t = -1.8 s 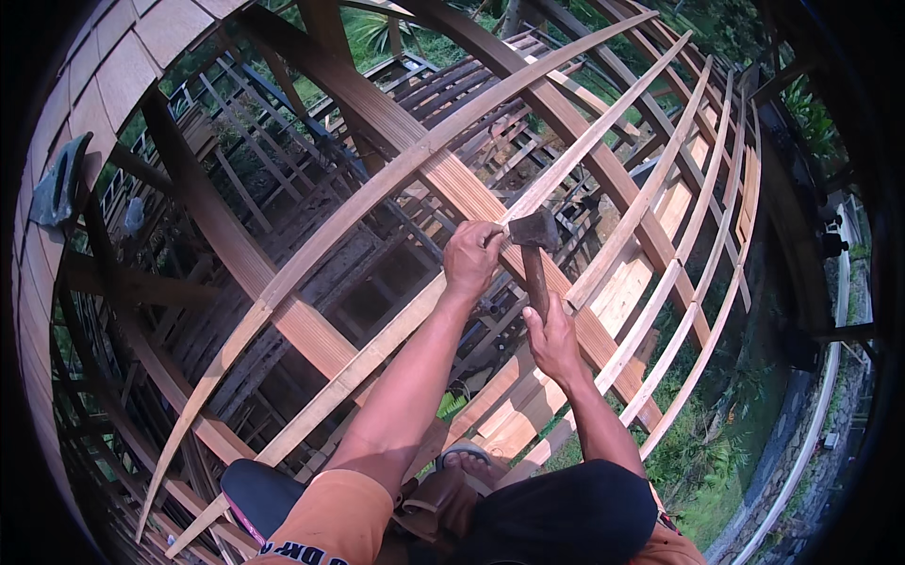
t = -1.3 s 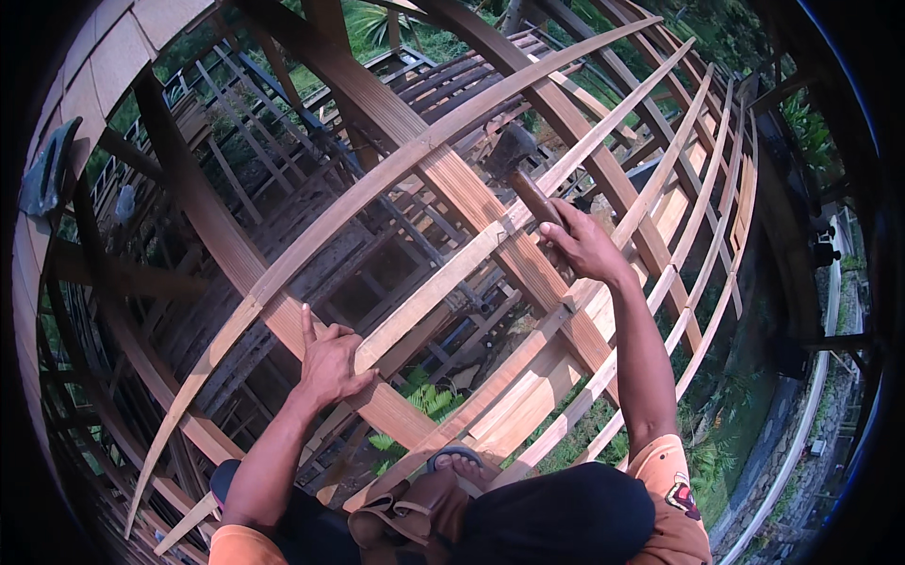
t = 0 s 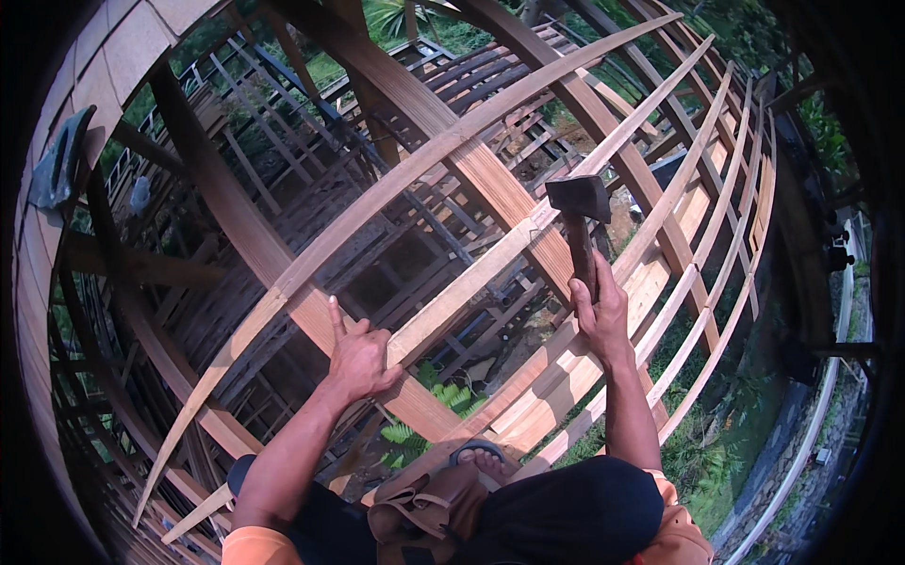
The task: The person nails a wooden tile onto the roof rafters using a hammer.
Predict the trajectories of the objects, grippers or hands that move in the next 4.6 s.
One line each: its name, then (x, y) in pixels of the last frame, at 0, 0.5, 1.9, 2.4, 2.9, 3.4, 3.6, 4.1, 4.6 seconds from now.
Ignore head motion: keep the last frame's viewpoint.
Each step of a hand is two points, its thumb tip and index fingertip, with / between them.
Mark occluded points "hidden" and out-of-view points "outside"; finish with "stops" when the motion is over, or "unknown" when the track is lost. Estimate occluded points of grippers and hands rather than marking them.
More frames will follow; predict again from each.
hatchet-style hammer with wooden handle: (578, 226) (581, 242) (572, 251) (580, 248) (591, 252) (612, 249) (726, 416) (720, 406) (712, 400)
right hand: (574, 281)/(586, 250) (576, 297)/(591, 265) (568, 301)/(579, 286) (571, 301)/(581, 284) (575, 302)/(585, 283) (587, 297)/(595, 276) (640, 350)/(655, 306) (631, 332)/(637, 300) (625, 327)/(633, 301)

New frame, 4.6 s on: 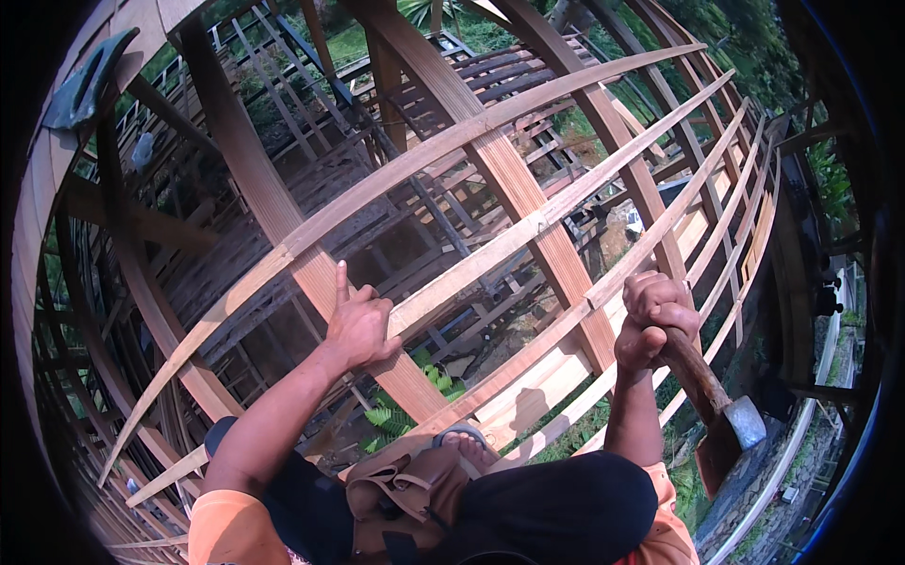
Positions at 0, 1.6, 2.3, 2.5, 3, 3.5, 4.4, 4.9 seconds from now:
hatchet-style hammer with wooden handle: (710, 398) (587, 241) (576, 263) (536, 244) (691, 386) (674, 357) (409, 248) (422, 209)
left hand: (401, 340)/(385, 317) (410, 330)/(393, 308) (403, 334)/(388, 312) (391, 332)/(375, 305) (392, 334)/(376, 314) (397, 336)/(380, 316) (411, 343)/(394, 326) (278, 377)/(270, 356)
right hand: (637, 319)/(644, 298) (583, 286)/(590, 274) (560, 315)/(568, 316) (537, 302)/(546, 296) (641, 323)/(655, 298) (610, 294)/(623, 287) (399, 293)/(407, 289) (420, 255)/(436, 252)

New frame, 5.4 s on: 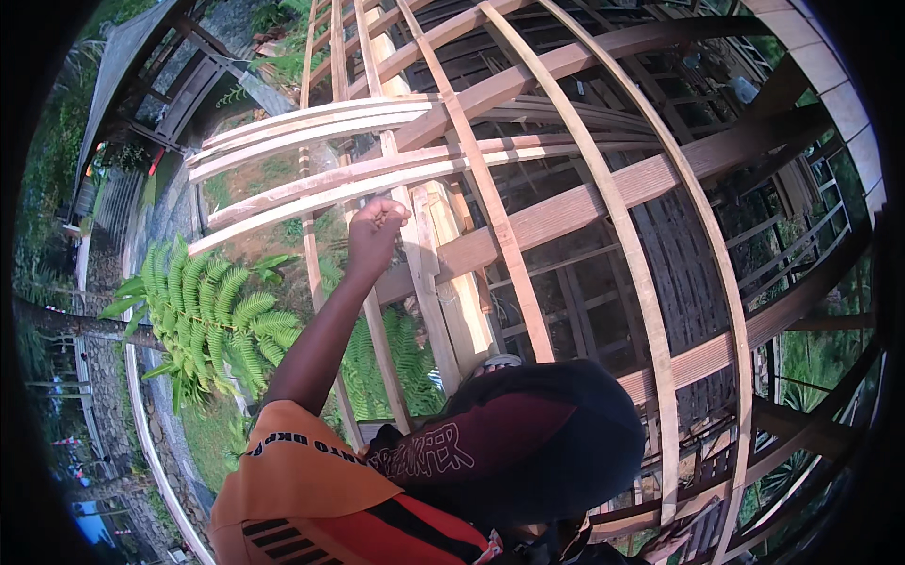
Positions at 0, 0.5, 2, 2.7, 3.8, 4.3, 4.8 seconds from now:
hatchet-style hammer with wooden handle: hidden hidden (686, 497) (691, 498) (614, 489) (623, 476) (623, 488)
short wooden spacer stick: hidden hidden (709, 412) (709, 402) (707, 406) (710, 399) (725, 441)
left hand: (408, 211)/(410, 214) (439, 242)/(411, 226) (711, 418)/(705, 400) (714, 409)/(712, 388) (704, 415)/(705, 386) (704, 407)/(700, 383) (721, 451)/(708, 428)
right hand: (677, 518)/(684, 517) (679, 516)/(680, 517) (666, 513)/(668, 522) (669, 514)/(678, 519) (591, 516)/(605, 509) (597, 492)/(611, 485) (597, 503)/(610, 496)

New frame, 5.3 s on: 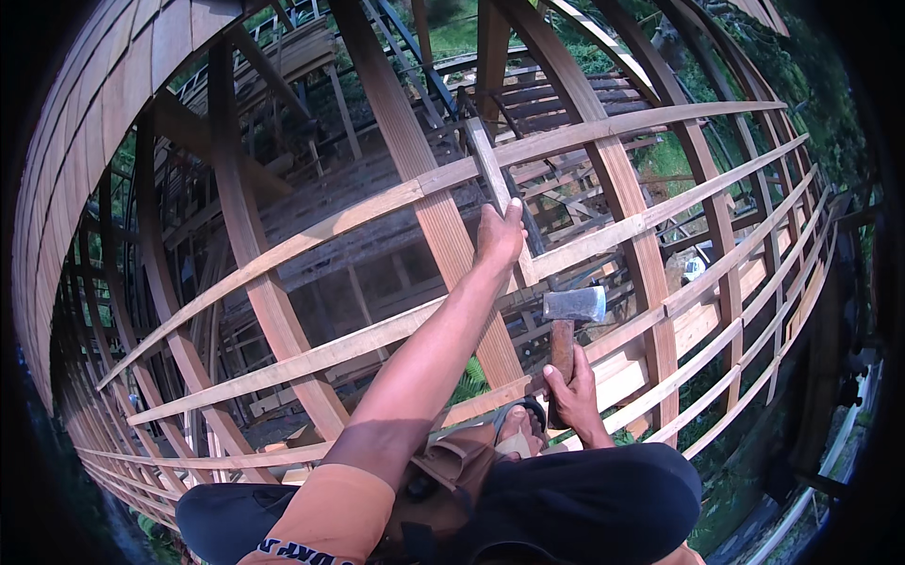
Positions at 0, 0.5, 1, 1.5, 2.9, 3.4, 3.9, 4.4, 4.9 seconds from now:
hatchet-style hammer with wooden handle: (566, 328) (574, 326) (573, 315) (570, 302) (591, 325) (565, 331) (558, 351) (576, 364) (543, 337)
left hand: (516, 201)/(507, 214) (524, 220)/(516, 232) (519, 230)/(514, 234) (522, 229)/(521, 235) (484, 366)/(470, 369) (436, 484)/(432, 478) (439, 480)/(436, 473) (426, 484)/(425, 476) (469, 282)/(469, 288)
right hand: (545, 368)/(554, 351) (558, 362)/(562, 354) (560, 346)/(560, 339) (564, 337)/(568, 322) (577, 360)/(582, 347) (555, 373)/(566, 347) (545, 389)/(555, 368) (558, 402)/(570, 380) (538, 384)/(554, 346)

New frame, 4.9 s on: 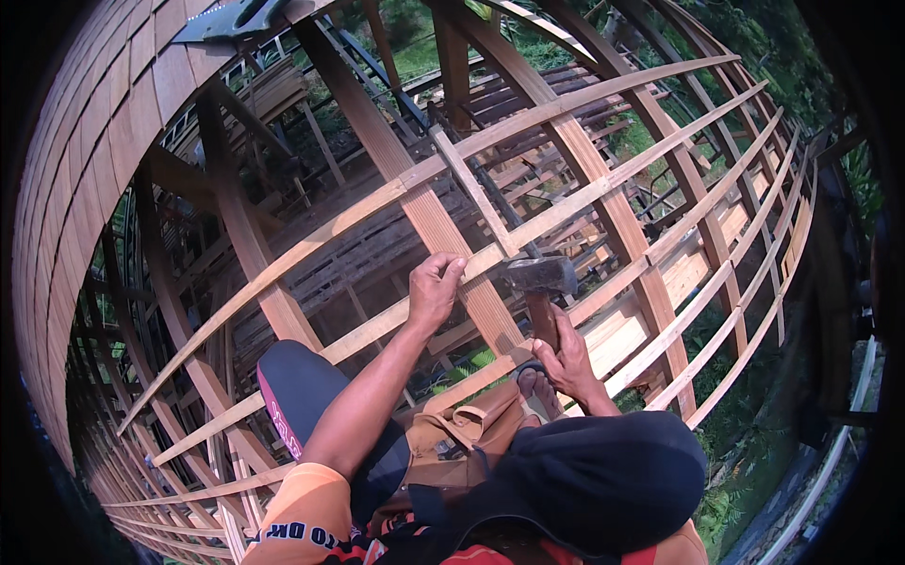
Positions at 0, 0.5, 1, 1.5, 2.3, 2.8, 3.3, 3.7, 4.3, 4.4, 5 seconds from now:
hatchet-style hammer with wooden handle: (539, 297) (523, 277) (539, 273) (558, 275) (553, 282) (547, 302) (537, 296) (573, 292) (506, 283) (512, 281) (554, 250)
short wooden spacer stick: (474, 191) (474, 191) (474, 191) (474, 191) (490, 188) (397, 150) (413, 296) (419, 298) (420, 297) (419, 298) (413, 299)
left hand: (464, 259)/(465, 266) (473, 264)/(472, 263) (479, 272)/(473, 272) (470, 256)/(464, 249) (497, 183)/(483, 195) (411, 129)/(411, 140) (425, 283)/(415, 293) (433, 289)/(420, 297) (435, 287)/(422, 294) unknown
right hand: (543, 341)/(550, 303) (529, 319)/(534, 279) (529, 314)/(539, 275) (554, 315)/(562, 282) (551, 318)/(556, 287) (539, 334)/(545, 306) (526, 323)/(529, 298) (531, 317)/(538, 287) (522, 314)/(530, 289) (517, 312)/(521, 288) (533, 296)/(547, 260)

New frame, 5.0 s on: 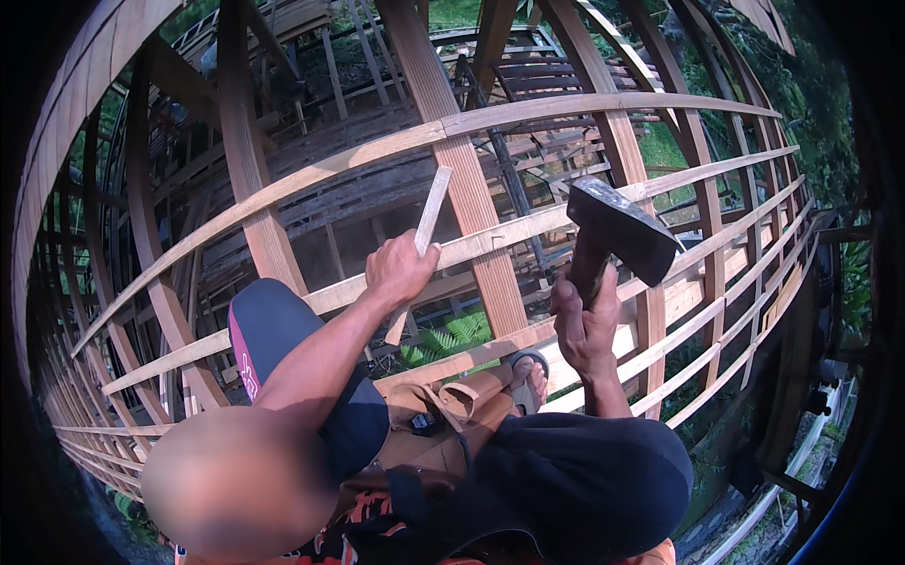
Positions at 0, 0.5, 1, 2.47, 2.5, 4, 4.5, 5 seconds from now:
hatchet-style hammer with wooden handle: (604, 247) (613, 229) (626, 229) (696, 231) (752, 262) (653, 232) (694, 212) (566, 227)
right hand: (571, 289)/(592, 255) (574, 276)/(585, 260) (580, 274)/(595, 251) (630, 255)/(633, 236) (668, 276)/(670, 245) (584, 277)/(585, 251) (622, 262)/(616, 236) (542, 269)/(546, 266)

